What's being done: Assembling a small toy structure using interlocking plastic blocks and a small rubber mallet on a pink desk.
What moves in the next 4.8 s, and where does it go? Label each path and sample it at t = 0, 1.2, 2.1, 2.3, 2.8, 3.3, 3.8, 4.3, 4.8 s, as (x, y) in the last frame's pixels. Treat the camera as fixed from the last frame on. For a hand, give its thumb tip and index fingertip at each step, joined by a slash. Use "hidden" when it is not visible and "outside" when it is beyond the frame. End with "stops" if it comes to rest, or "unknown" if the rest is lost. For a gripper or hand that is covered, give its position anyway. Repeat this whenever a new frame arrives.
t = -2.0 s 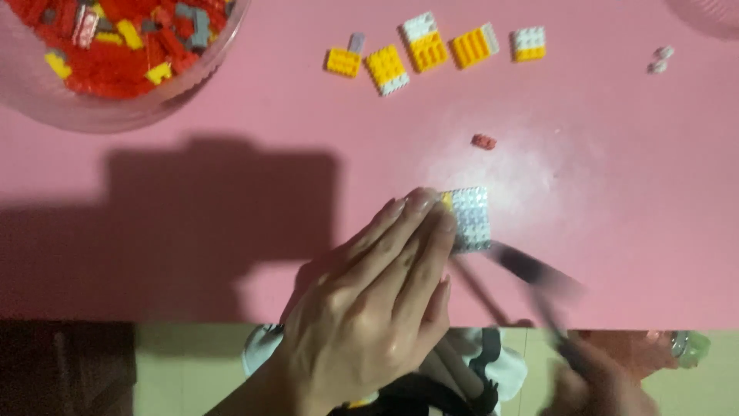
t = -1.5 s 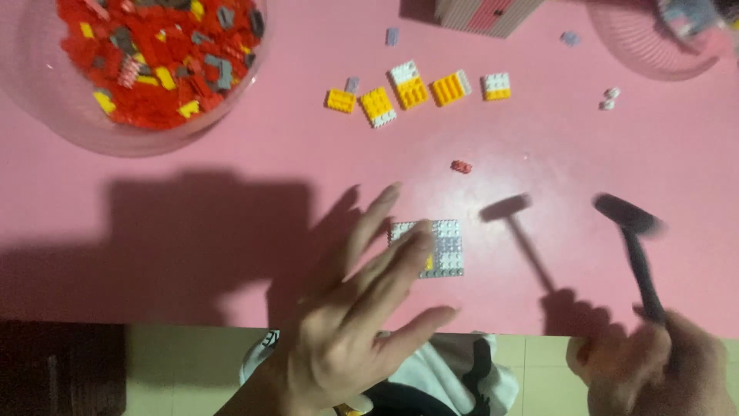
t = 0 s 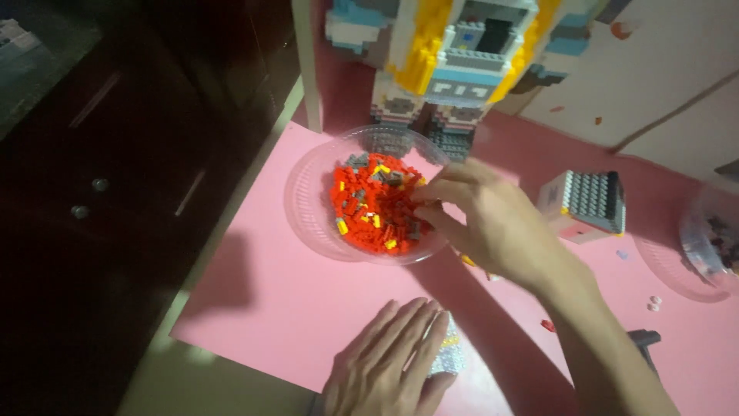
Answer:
gray and white block plate with yellow stripe: (442, 346) (442, 325) (452, 348) (461, 352) (443, 347) (439, 343) (509, 320) (485, 311) (497, 326)
toy block house with gray roof: (583, 206) (583, 206) (583, 206) (586, 204) (575, 205) (575, 205) (563, 207) stops
left hand: (455, 364)/(442, 314) (456, 352)/(436, 307) (463, 366)/(446, 323) (445, 371)/(461, 326) (461, 374)/(437, 308) (442, 389)/(443, 315) (541, 360)/(527, 307) (486, 338)/(473, 284) (488, 343)/(491, 304)
right hand: (422, 219)/(416, 206) (396, 226)/(396, 196) (550, 207)/(555, 172) (583, 229)/(613, 153) (563, 236)/(630, 185) (583, 239)/(635, 188) (577, 244)/(624, 189) (576, 247)/(620, 191) (575, 249)/(614, 197)

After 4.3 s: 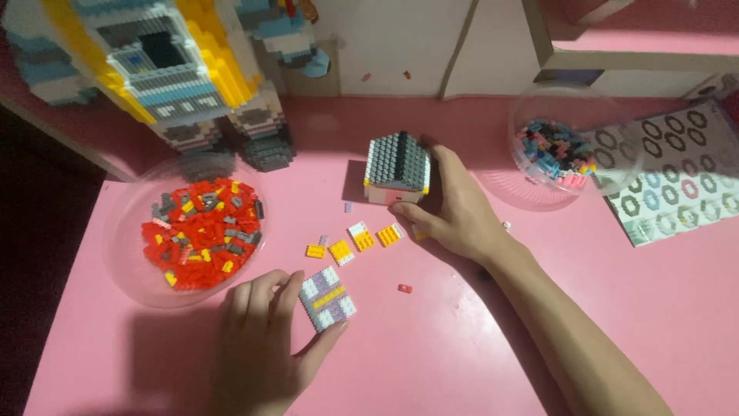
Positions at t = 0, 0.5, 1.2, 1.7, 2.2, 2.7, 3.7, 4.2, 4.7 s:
gray and white block plate with yellow stripe: (327, 298) (336, 310) (377, 212) (369, 254) (377, 225) (387, 191) (346, 231) (335, 209) (366, 218)
toy block house with gray roof: (397, 169) (397, 170) (480, 146) (419, 234) (404, 220) (438, 179) (390, 219) (362, 208) (375, 211)
left hand: (341, 323)/(299, 279) (338, 328)/(316, 292) (386, 169)/(391, 183) (356, 164)/(410, 223) (375, 187)/(393, 195) (364, 196)/(387, 157) (373, 235)/(372, 170) (353, 185)/(352, 169) (336, 192)/(356, 164)
right hand: (398, 206)/(422, 138) (396, 208)/(420, 146) (458, 187)/(459, 146) (429, 269)/(411, 187) (419, 271)/(386, 162) (413, 228)/(449, 126) (405, 263)/(382, 172) (354, 265)/(373, 176) (368, 248)/(379, 190)

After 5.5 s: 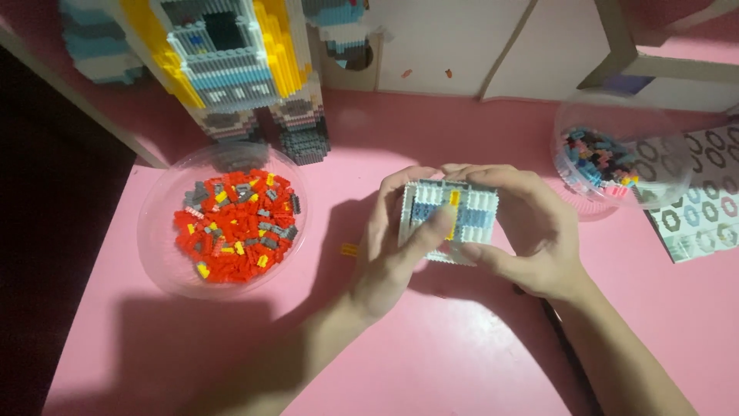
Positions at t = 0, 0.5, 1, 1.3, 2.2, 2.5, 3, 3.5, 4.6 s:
gray and white block plate with yellow stripe: (451, 215) (448, 217) (446, 217) (449, 220) (467, 258) (471, 283) (467, 249) (444, 217) hidden
toy block house with gray roof: (450, 220) (449, 217) (443, 216) (446, 217) (456, 225) (462, 238) (457, 221) (443, 218) (459, 161)
left hand: (443, 216)/(434, 177) (457, 232)/(432, 176) (446, 220)/(426, 178) (447, 222)/(429, 179) (465, 264)/(442, 218) (467, 287)/(448, 234) (461, 237)/(437, 170) (428, 191)/(425, 185) (415, 190)/(395, 147)
right hand: (461, 246)/(472, 182) (455, 247)/(463, 186) (457, 245)/(464, 181) (482, 234)/(467, 171) (485, 267)/(488, 169) (489, 289)/(500, 187) (498, 232)/(482, 169) (438, 267)/(458, 179) (462, 208)/(486, 147)

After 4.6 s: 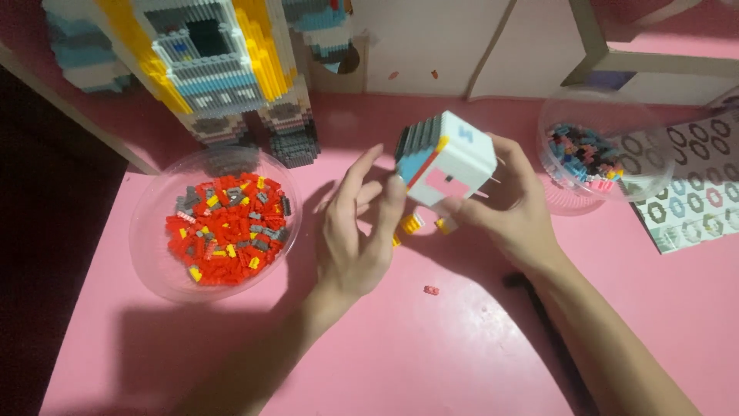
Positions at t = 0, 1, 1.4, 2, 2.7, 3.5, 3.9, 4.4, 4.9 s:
toy block house with gray roof: (446, 158) (419, 123) (416, 119) (411, 115) (438, 152) (445, 148) (450, 156) (441, 147) (427, 149)
left hand: (399, 186)/(380, 145) (432, 155)/(401, 104) (408, 149)/(389, 92) (377, 117)/(376, 119) (341, 118)/(368, 138) (335, 115)/(383, 124) (347, 115)/(405, 163) (358, 123)/(356, 109) (383, 123)/(372, 105)
right hand: (449, 203)/(471, 144) (516, 141)/(507, 154) (488, 156)/(489, 145) (460, 184)/(459, 157) (435, 194)/(481, 143) (481, 178)/(487, 133) (489, 175)/(486, 142) (488, 183)/(482, 163) (484, 183)/(466, 165)

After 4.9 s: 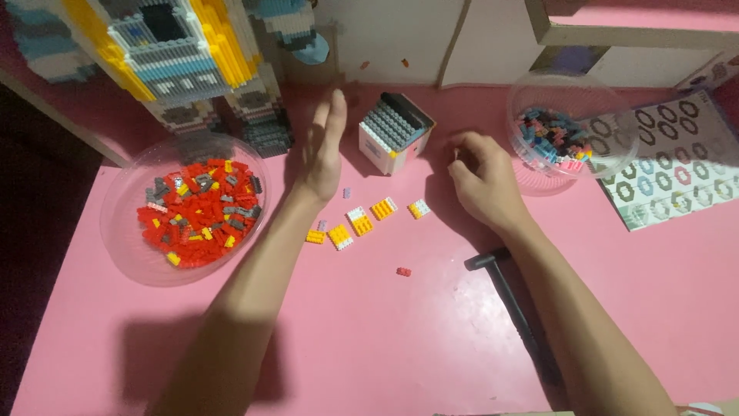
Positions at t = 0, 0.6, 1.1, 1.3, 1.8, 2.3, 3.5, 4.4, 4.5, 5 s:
gray and white block plate with yellow stripe: hidden hidden (359, 134) (355, 132) (361, 137) (382, 146) (392, 173) (412, 156) (412, 158) (410, 170)
toy block house with gray roof: (395, 133) (384, 130) (359, 121) (355, 121) (361, 128) (378, 132) (394, 154) (412, 137) stops
left hand: (346, 106)/(341, 93) (405, 159)/(364, 104) (329, 89)/(362, 109) (328, 87)/(359, 109) (335, 95)/(366, 124) (358, 89)/(386, 121) (388, 102)/(395, 126) (398, 163)/(382, 114) (400, 162)/(384, 114) (396, 173)/(384, 110)
right hand: (453, 166)/(435, 148) (442, 170)/(442, 154) (428, 163)/(435, 150) (429, 162)/(437, 147) (422, 162)/(438, 141) (410, 185)/(405, 120) (404, 189)/(433, 116) (412, 171)/(430, 130) (413, 172)/(431, 131) (416, 181)/(444, 133)

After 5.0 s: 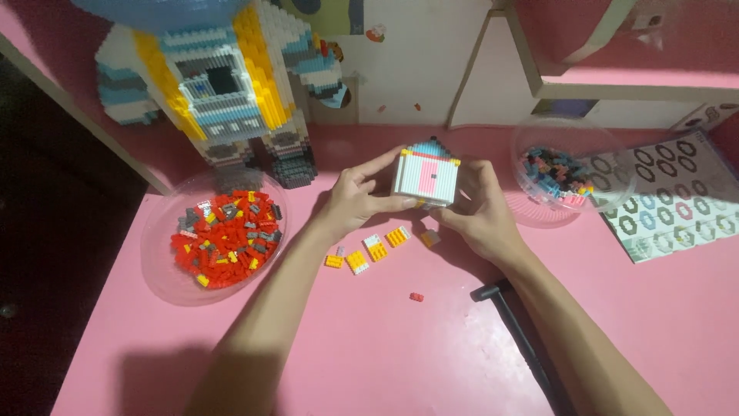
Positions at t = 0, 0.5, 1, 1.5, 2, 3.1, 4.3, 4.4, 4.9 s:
toy block house with gray roof: (426, 173) (426, 172) (425, 173) (421, 183) (420, 188) (419, 184) (409, 159) (407, 161) (410, 166)
left hand: (409, 205)/(398, 148) (414, 204)/(402, 149) (406, 172)/(405, 149) (403, 164)/(409, 163) (403, 162)/(414, 173) (395, 156)/(407, 164) (394, 170)/(375, 146) (399, 182)/(371, 144) (416, 195)/(390, 146)
right hand: (427, 212)/(452, 169) (428, 210)/(454, 167) (427, 205)/(448, 164) (435, 189)/(436, 168) (436, 188)/(436, 172) (429, 195)/(436, 167) (432, 200)/(447, 166) (441, 194)/(457, 155) (457, 199)/(463, 156)

